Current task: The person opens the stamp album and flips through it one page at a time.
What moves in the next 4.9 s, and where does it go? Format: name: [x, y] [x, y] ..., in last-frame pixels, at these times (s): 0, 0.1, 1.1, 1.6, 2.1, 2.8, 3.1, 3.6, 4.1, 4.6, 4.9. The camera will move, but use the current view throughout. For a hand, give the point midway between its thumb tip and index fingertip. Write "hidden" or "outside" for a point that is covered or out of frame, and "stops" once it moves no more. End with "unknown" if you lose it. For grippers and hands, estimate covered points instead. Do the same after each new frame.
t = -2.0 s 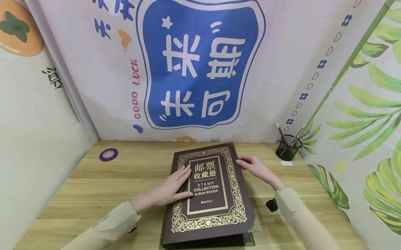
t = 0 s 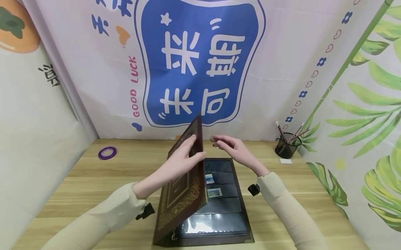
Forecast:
brown stamp album binder: [195, 194] [192, 194] [167, 197] [169, 196] [179, 194] [187, 193] stops
left hand: [194, 143] [187, 141] [107, 143] [100, 148] [102, 158] [115, 179] [120, 180] [144, 178] [167, 185] [170, 189] [170, 189]
right hand: [209, 140] [213, 145] [226, 179] [229, 179] [237, 177] [245, 175] unknown

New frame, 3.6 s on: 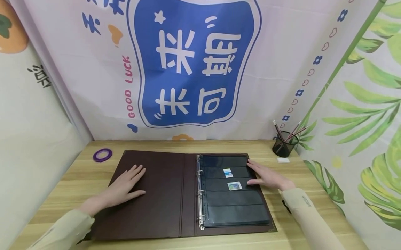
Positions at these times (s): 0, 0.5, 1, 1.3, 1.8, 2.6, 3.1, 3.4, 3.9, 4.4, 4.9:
black album page with two light blue stamps: [232, 189] [232, 189] [232, 189] [232, 189] [232, 189] [232, 189] [231, 188] [232, 188] [232, 187] [233, 183] [232, 178]
left hand: [141, 181] [164, 187] [167, 191] [167, 190] unknown
right hand: [241, 171] [237, 165] [235, 164] [235, 164] [235, 165] [235, 166] [236, 166] [237, 165] [244, 168] [245, 159] [243, 149]

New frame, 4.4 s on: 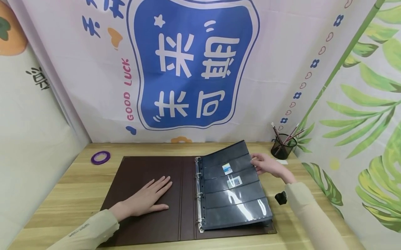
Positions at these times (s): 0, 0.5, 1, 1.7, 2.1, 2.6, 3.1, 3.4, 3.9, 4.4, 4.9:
black album page with two light blue stamps: [232, 185] [231, 181] [226, 175] [219, 173] [216, 173] [212, 173] [209, 174] [206, 174] [195, 175] [170, 181] [165, 191]
right hand: [244, 161] [242, 151] [231, 140] [221, 136] [215, 135] [214, 142] [210, 151] [206, 152] [204, 156] [224, 160] [231, 167]

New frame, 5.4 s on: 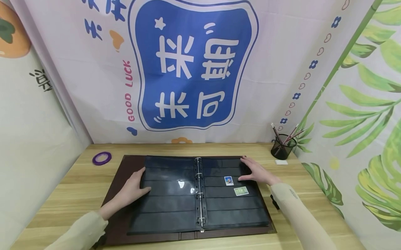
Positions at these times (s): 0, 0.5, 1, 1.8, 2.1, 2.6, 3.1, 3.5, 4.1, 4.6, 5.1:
black album page with blue and green stamps: [232, 192] [232, 192] [232, 192] [231, 192] [230, 191] [231, 190] [230, 185] [226, 178] [218, 172] stops
left hand: [143, 178] [152, 183] [157, 189] [157, 190] unknown
right hand: [234, 168] [233, 168] [233, 168] [234, 169] [235, 164] [242, 168] [239, 157] [236, 146] [222, 132] [218, 135] [218, 148]

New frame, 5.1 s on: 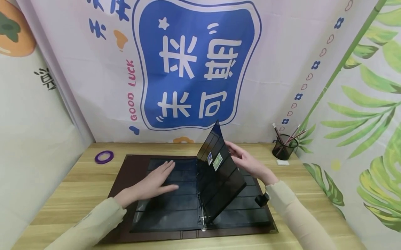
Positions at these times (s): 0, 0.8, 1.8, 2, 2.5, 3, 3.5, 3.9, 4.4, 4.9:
black album page with blue and green stamps: [219, 173] [211, 177] [175, 177] [170, 182] [167, 189] [168, 193] stops
black album page with wide white stamps: [242, 203] [242, 203] [242, 203] [242, 203] [242, 203] [242, 203] [242, 203] [237, 189] [233, 192] [231, 193]
left hand: [171, 174] [205, 132] [163, 139] [154, 147] [144, 166] [149, 175] [160, 184] unknown
right hand: [220, 148] [207, 155] [232, 163] [234, 167] [236, 170] stops

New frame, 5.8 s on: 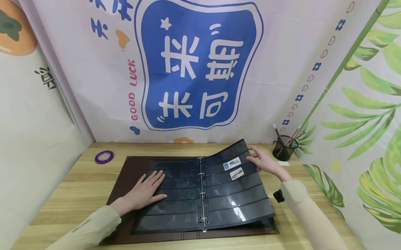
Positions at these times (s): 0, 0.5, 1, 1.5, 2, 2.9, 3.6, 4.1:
black album page with wide white stamps: [236, 185] [232, 176] [223, 173] [222, 173] [218, 174] [215, 177] [176, 177] [167, 190]
left hand: [160, 185] [161, 185] [161, 185] [161, 185] [168, 176] [216, 136] [168, 139] [143, 164]
right hand: [241, 153] [236, 139] [225, 132] [225, 135] [222, 152] [215, 155] [226, 161] [233, 165]

